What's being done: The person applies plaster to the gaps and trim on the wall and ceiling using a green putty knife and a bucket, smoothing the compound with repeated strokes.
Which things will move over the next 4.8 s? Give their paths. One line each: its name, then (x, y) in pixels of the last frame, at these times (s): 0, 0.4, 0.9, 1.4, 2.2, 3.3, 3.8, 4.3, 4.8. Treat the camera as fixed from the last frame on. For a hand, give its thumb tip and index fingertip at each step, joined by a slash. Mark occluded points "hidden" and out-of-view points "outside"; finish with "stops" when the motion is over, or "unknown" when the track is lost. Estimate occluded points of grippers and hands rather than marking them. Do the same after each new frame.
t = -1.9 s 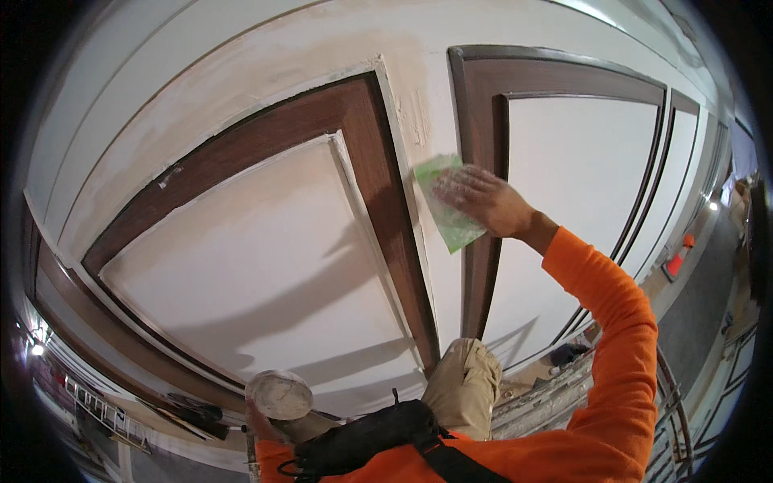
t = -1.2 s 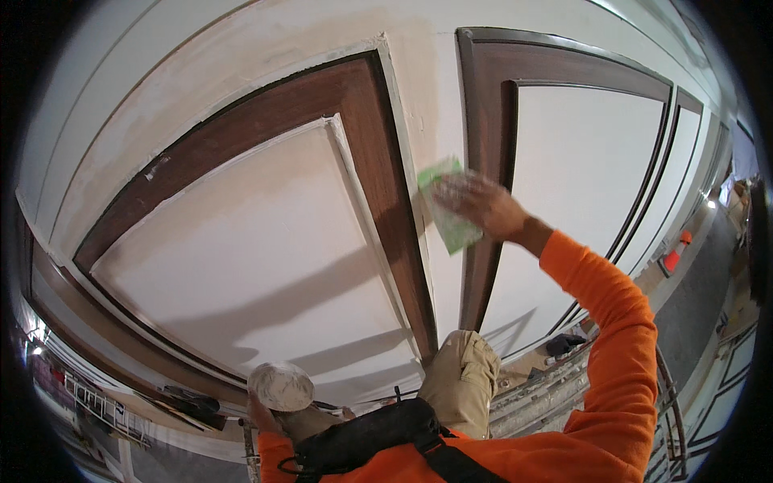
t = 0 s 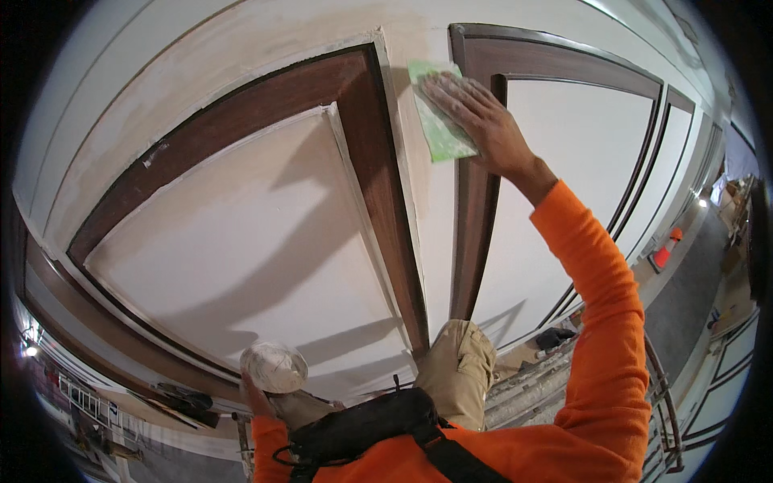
green putty scraper: (442, 111) (445, 196) (438, 57) (449, 240) (443, 151) (501, 208) (453, 252) (398, 232) (454, 236)
small white plaster bucket: (274, 369) (273, 376) (280, 368) (282, 375) (270, 375) (342, 348) (371, 353) (341, 373) (344, 364)
left hand: (243, 374)/(251, 365) (243, 376)/(254, 367) (248, 375)/(257, 367) (253, 377)/(259, 371) (239, 375)/(249, 365) (305, 328)/(321, 326) (344, 337)/(351, 340) (315, 359)/(324, 357) (316, 348)/(325, 347)
right hand: (447, 135)/(426, 89) (458, 207)/(433, 184) (454, 82)/(420, 44) (464, 255)/(438, 233) (462, 172)/(429, 144) (502, 215)/(497, 203) (446, 266)/(449, 234) (386, 248)/(419, 212) (457, 240)/(446, 218)

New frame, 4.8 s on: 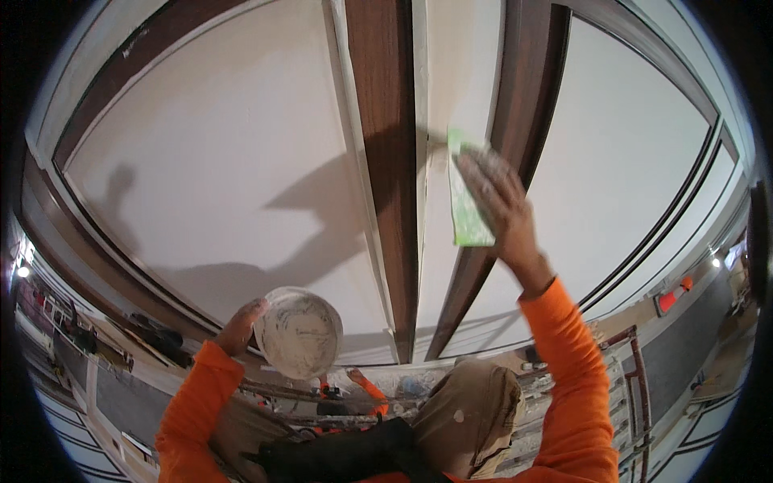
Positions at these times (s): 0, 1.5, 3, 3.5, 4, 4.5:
green putty scraper: (470, 191) (459, 158) (458, 214) (462, 157) (464, 99) (490, 53)
left hand: (268, 306)/(281, 308) (263, 303)/(274, 297) stops
right hand: (472, 200)/(462, 162) (462, 180)/(447, 150) (470, 222)/(445, 199) (472, 172)/(447, 145) (451, 123)/(463, 68) (489, 83)/(468, 27)

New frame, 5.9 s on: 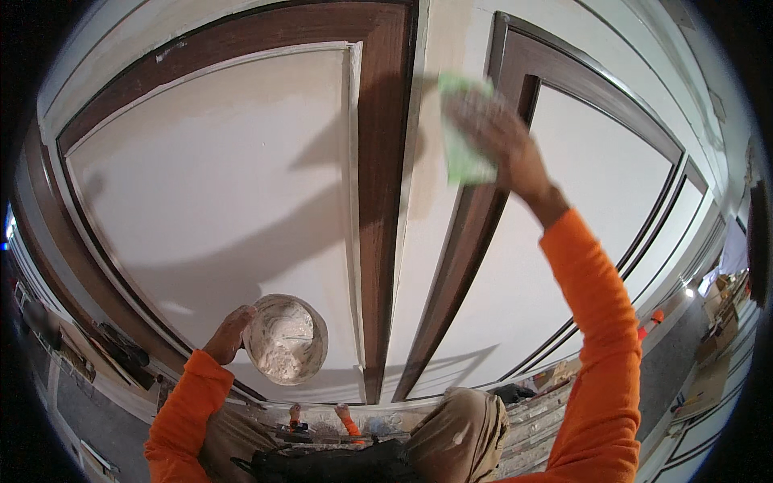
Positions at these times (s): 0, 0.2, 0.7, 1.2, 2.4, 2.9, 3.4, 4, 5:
green putty scraper: (466, 130) (464, 45) (486, 54) (425, 290) (311, 323) (297, 315) (428, 286) (379, 266) (462, 251)
small white plaster bucket: (285, 339) (285, 339) (286, 339) (287, 336) (286, 312) (298, 322) (300, 332) (291, 323) (295, 319)
left hand: (250, 308)/(266, 311) (250, 308)/(262, 312) (252, 307)/(266, 311) (253, 311)/(266, 311) (251, 292)/(269, 301) (267, 296)/(280, 305) (268, 297)/(282, 303) (254, 295)/(269, 296) (257, 293)/(270, 296)
right hand: (472, 144)/(445, 118) (474, 69)/(450, 33) (490, 90)/(478, 39) (433, 301)/(416, 286) (310, 338)/(312, 331) (301, 326)/(296, 316) (431, 297)/(424, 287) (365, 281)/(397, 253) (446, 262)/(455, 239)

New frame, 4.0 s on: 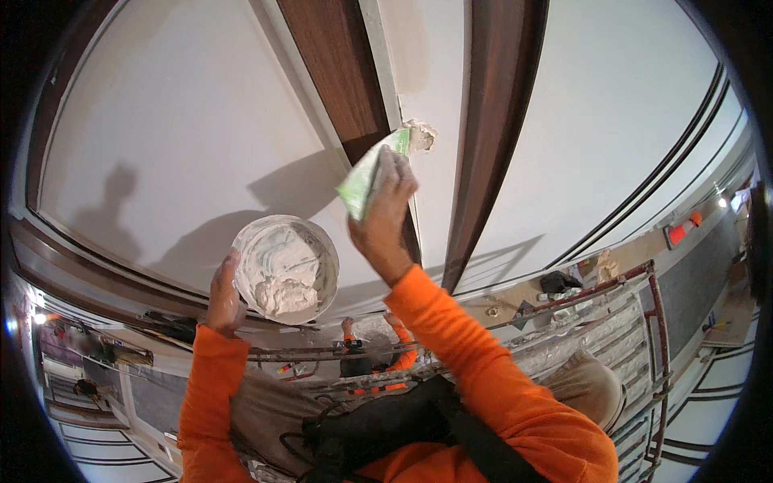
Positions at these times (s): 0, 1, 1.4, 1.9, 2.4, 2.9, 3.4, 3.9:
green putty scraper: (373, 173) (484, 137) (396, 206) (439, 142) (439, 175) (434, 242) (439, 160) (447, 200)
small white plaster bucket: (285, 269) (288, 263) (288, 263) (287, 260) (263, 276) (242, 285) stops
left hand: (232, 253)/(254, 245) (234, 250)/(255, 245) (234, 259)/(251, 248) (232, 252)/(253, 241) (211, 271)/(228, 258) (191, 283)/(208, 267) stops
right hand: (361, 196)/(392, 151) (463, 155)/(470, 120) (390, 215)/(411, 187) (439, 153)/(419, 118) (446, 186)/(421, 165) (443, 243)/(423, 226) (446, 175)/(421, 151) (438, 225)/(423, 185)

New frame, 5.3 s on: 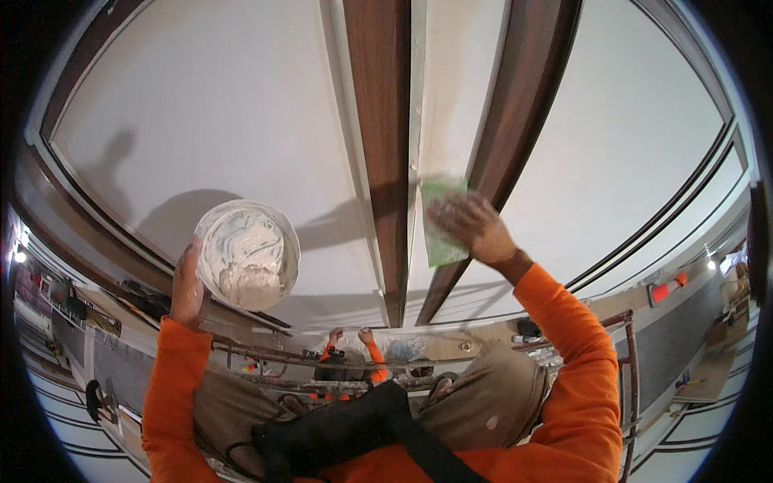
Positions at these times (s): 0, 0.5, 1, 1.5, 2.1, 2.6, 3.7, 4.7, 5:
green putty scraper: (446, 222) (453, 189) (469, 38) (438, 240) (452, 179) (454, 142) (369, 14) outside outside
small white plaster bucket: (246, 255) (251, 253) (252, 255) (253, 256) (254, 257) (254, 254) (252, 250) (262, 241) (263, 237)
left hand: (193, 239)/(213, 230) (195, 241)/(218, 230) (196, 238)/(220, 226) (197, 239)/(217, 229) (199, 248)/(219, 232) (197, 238)/(219, 229) (203, 236)/(223, 227) (210, 230)/(227, 225) (214, 227)/(230, 221)
right hand: (452, 229)/(433, 209) (456, 206)/(434, 188) (477, 60)/(448, 22) (449, 242)/(427, 226) (451, 195)/(431, 174) (457, 161)/(432, 131) (378, 38)/outside (496, 6)/outside unknown

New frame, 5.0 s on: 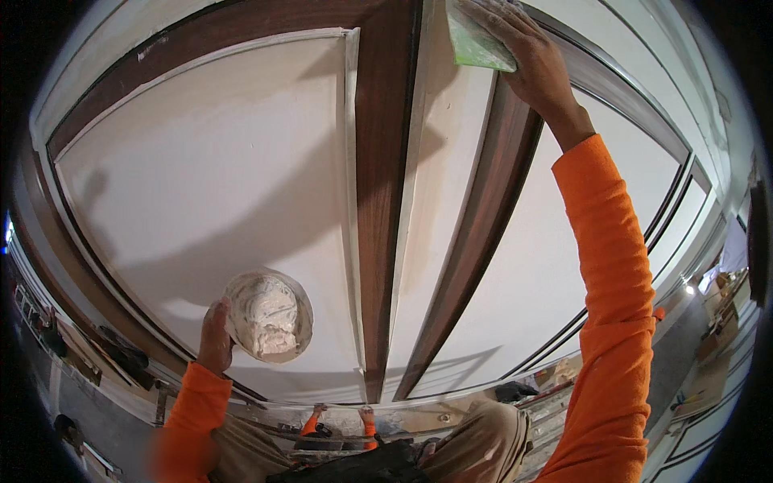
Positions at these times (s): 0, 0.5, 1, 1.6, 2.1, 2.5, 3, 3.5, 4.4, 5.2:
green putty scraper: (481, 30) (455, 163) (455, 202) (468, 200) (455, 161) (483, 57) (464, 189) (470, 80) (495, 1) (499, 69)
right hand: (487, 56)/outside (459, 184)/(440, 150) (452, 216)/(434, 192) (472, 210)/(451, 185) (467, 183)/(442, 153) (488, 90)/(470, 43) (472, 197)/(448, 158) (484, 110)/(453, 65) (514, 35)/outside (505, 96)/(494, 51)

